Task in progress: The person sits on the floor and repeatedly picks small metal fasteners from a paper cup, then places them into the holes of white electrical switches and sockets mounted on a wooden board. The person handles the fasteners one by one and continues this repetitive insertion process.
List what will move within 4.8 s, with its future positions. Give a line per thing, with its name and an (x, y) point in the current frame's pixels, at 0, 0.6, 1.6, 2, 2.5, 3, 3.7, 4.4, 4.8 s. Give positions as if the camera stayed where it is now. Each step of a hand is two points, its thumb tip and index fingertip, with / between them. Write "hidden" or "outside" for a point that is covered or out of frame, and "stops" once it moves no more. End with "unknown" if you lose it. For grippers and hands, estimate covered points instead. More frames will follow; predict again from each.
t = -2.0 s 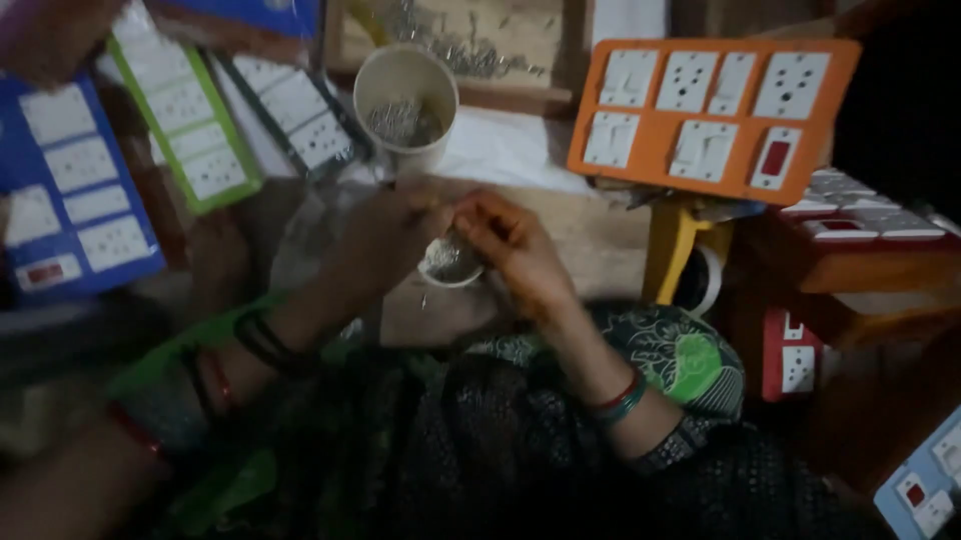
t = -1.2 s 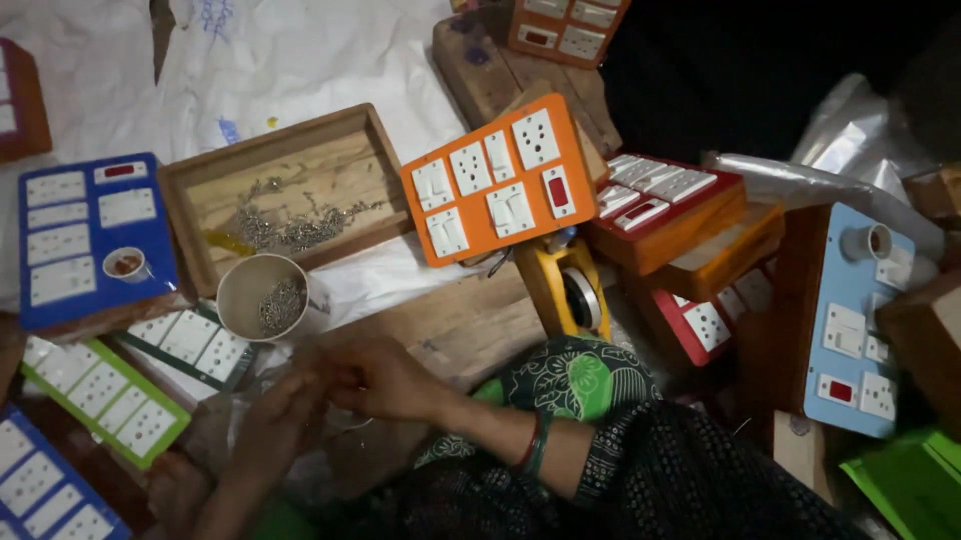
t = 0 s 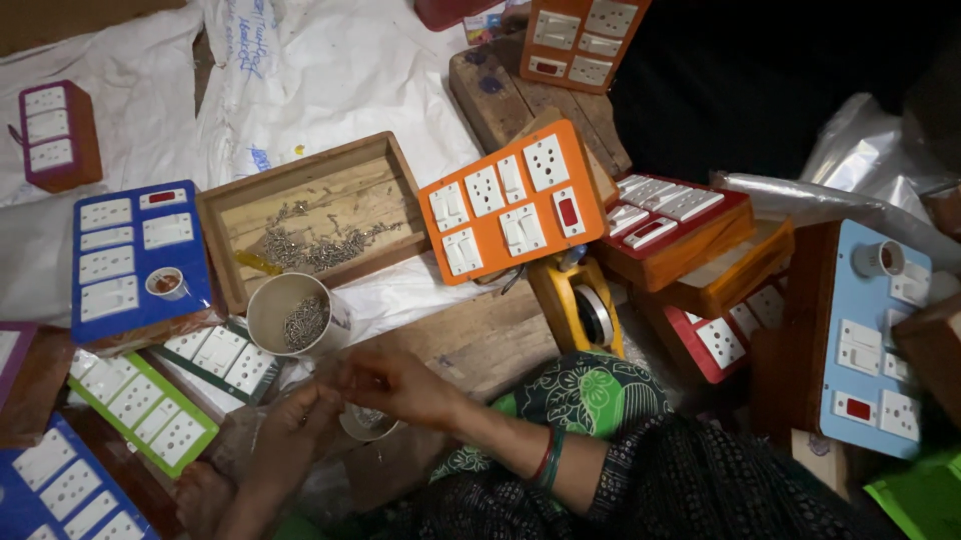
left hand: (343, 383)/(353, 399) (318, 399)/(324, 405) outside outside outside outside outside outside outside
right hand: (350, 400)/(341, 382) (319, 410)/(314, 408) (227, 522)/(222, 514) outside/(209, 534) outside outside outside outside outside

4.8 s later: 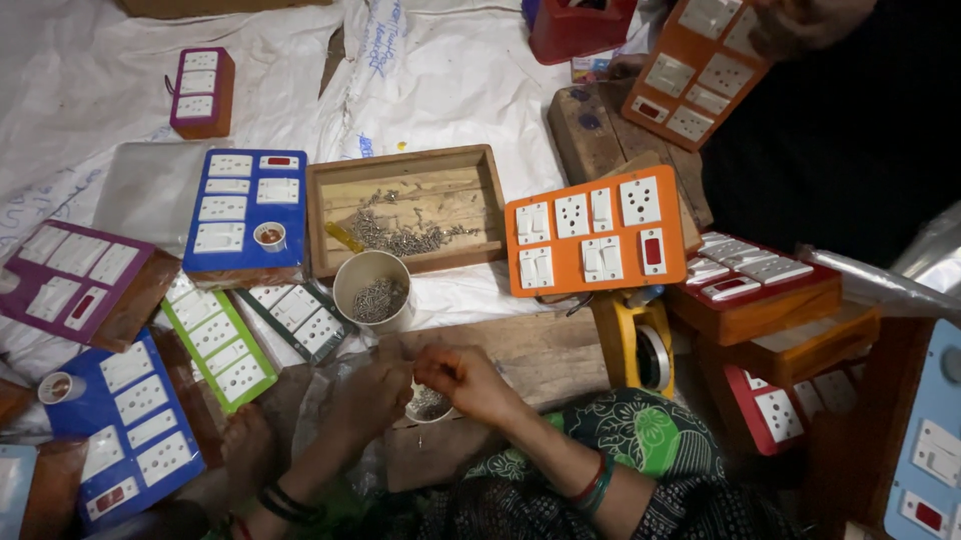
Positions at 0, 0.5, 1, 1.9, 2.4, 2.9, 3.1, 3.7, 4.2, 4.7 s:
left hand: (431, 372)/(424, 369) (421, 340)/(422, 379) (424, 344)/(427, 364) (402, 360)/(408, 337) (336, 408)/(342, 425) (308, 452)/(314, 469) (299, 449)/(311, 442) (288, 439)/(300, 453) (270, 476)/(282, 490) (272, 454)/(283, 462)

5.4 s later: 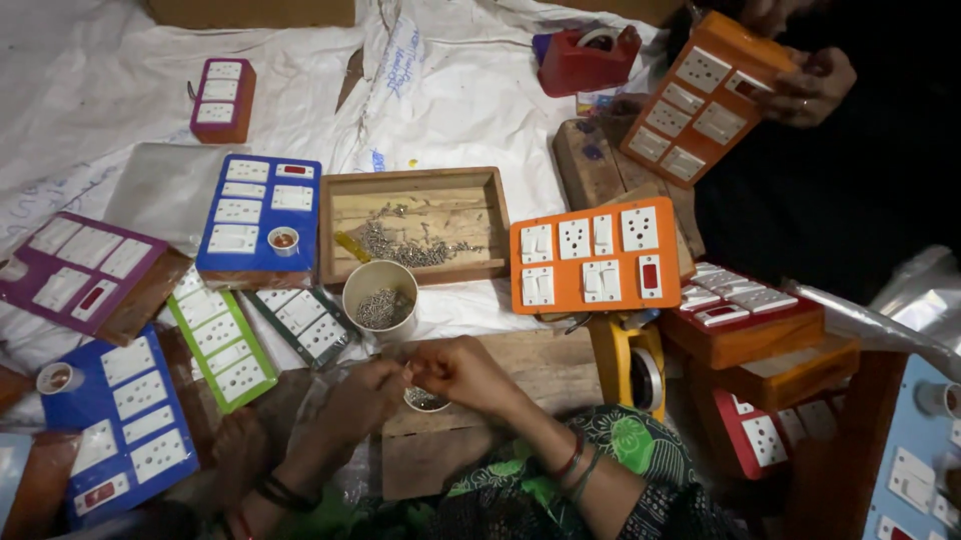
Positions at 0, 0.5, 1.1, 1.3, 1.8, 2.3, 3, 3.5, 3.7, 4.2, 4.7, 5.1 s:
handful of small metal screws: hidden hidden hidden hidden hidden hidden hidden hidden hidden (404, 388) (400, 410) (401, 400)
left hand: (430, 354)/(425, 375) (436, 343)/(433, 353) (436, 328)/(427, 337) (438, 327)/(428, 338) (441, 330)/(434, 338) (438, 329)/(428, 336) (436, 337)/(425, 349) (431, 342)/(419, 351) (440, 346)/(432, 359) (420, 326)/(432, 343) (410, 323)/(436, 345) (408, 326)/(445, 366)
right hand: (408, 378)/(408, 369) (413, 372)/(417, 370) (425, 361)/(416, 346) (429, 357)/(422, 343) (437, 369)/(425, 354) (436, 363)/(427, 348) (431, 370)/(418, 357) (419, 356)/(415, 357) (428, 326)/(414, 353) (423, 341)/(418, 351) (408, 395)/(416, 383) (411, 383)/(409, 383)

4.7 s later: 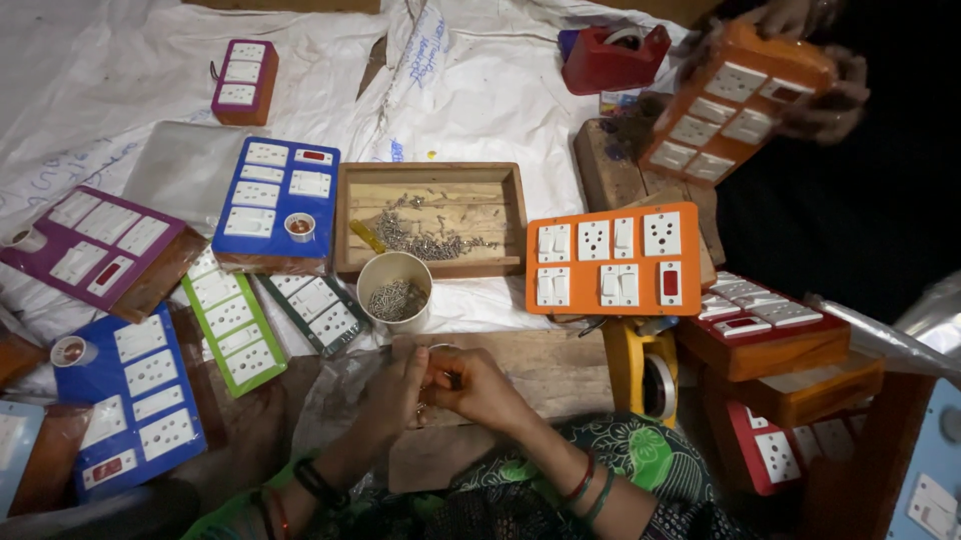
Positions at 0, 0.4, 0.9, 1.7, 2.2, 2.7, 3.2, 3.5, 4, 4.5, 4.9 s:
handful of small metal screws: (419, 411) (421, 401) (418, 389) (411, 391) hidden hidden hidden hidden hidden hidden hidden
left hand: (434, 323)/(457, 346) (431, 326)/(466, 368) (440, 339)/(459, 356) (437, 339)/(452, 354) (445, 337)/(438, 362) (442, 341)/(439, 360) (444, 343)/(434, 367) (442, 345)/(433, 368) (425, 324)/(433, 315) (468, 301)/(471, 298) (442, 342)/(449, 330)
right hand: (426, 396)/(434, 384) (429, 383)/(427, 383) (441, 351)/(437, 347) (433, 349)/(426, 357) (442, 368)/(434, 353) (448, 380)/(430, 358) (446, 374)/(431, 359) (442, 379)/(425, 354) (396, 389)/(389, 359) (421, 363)/(417, 330) (420, 394)/(408, 362)

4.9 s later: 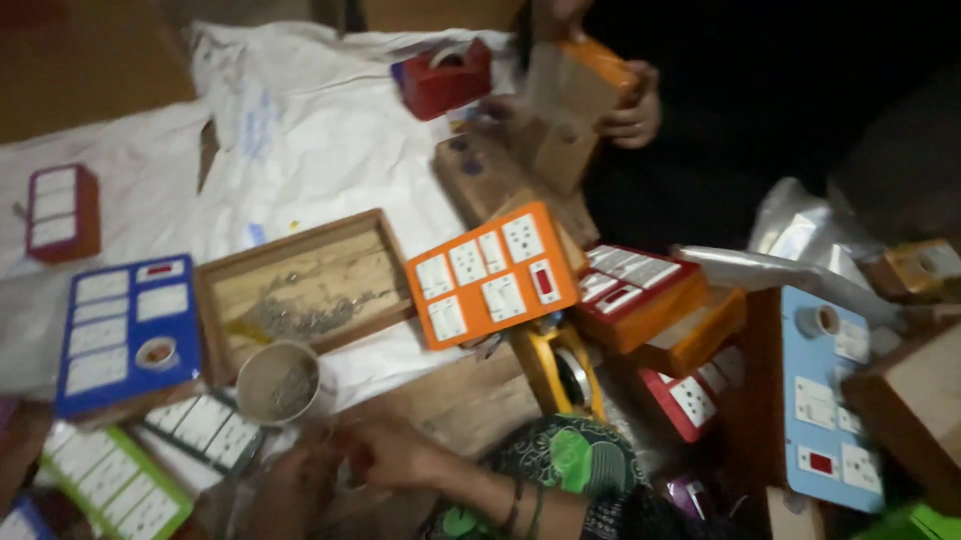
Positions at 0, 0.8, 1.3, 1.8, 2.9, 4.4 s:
handful of small metal screws: hidden hidden hidden hidden outside (354, 514)
left hand: (346, 417)/(355, 398) (335, 369)/(354, 379) (321, 384)/(350, 401) (312, 405)/(354, 421) (352, 537)/outside (360, 431)/(364, 357)
right hand: (349, 472)/(327, 444) (318, 481)/(310, 449) (337, 475)/(336, 455) (336, 488)/(334, 468) outside (339, 469)/(328, 461)

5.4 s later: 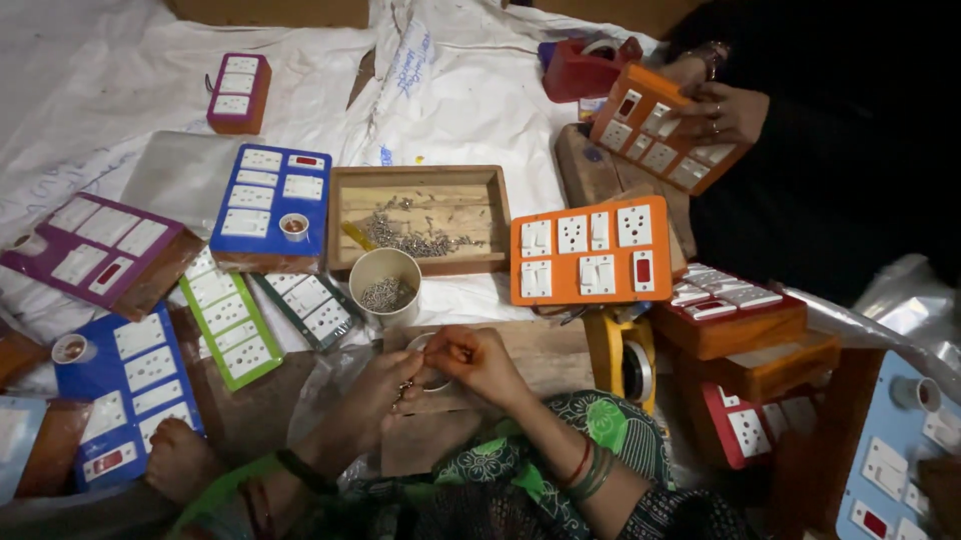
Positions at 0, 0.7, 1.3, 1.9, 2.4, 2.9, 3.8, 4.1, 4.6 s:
left hand: (447, 322)/(453, 347) (440, 338)/(428, 354) (438, 334)/(429, 349) (431, 357)/(431, 370) (436, 341)/(434, 358) (421, 322)/(437, 332) (417, 303)/(444, 327) (443, 321)/(458, 339) (428, 316)/(450, 336)
right hand: (415, 352)/(414, 347) (403, 343)/(400, 343) (408, 363)/(388, 343) (407, 376)/(398, 358) (411, 355)/(402, 341) (416, 347)/(408, 343) (401, 367)/(403, 363) (414, 339)/(421, 341) (413, 338)/(412, 339)

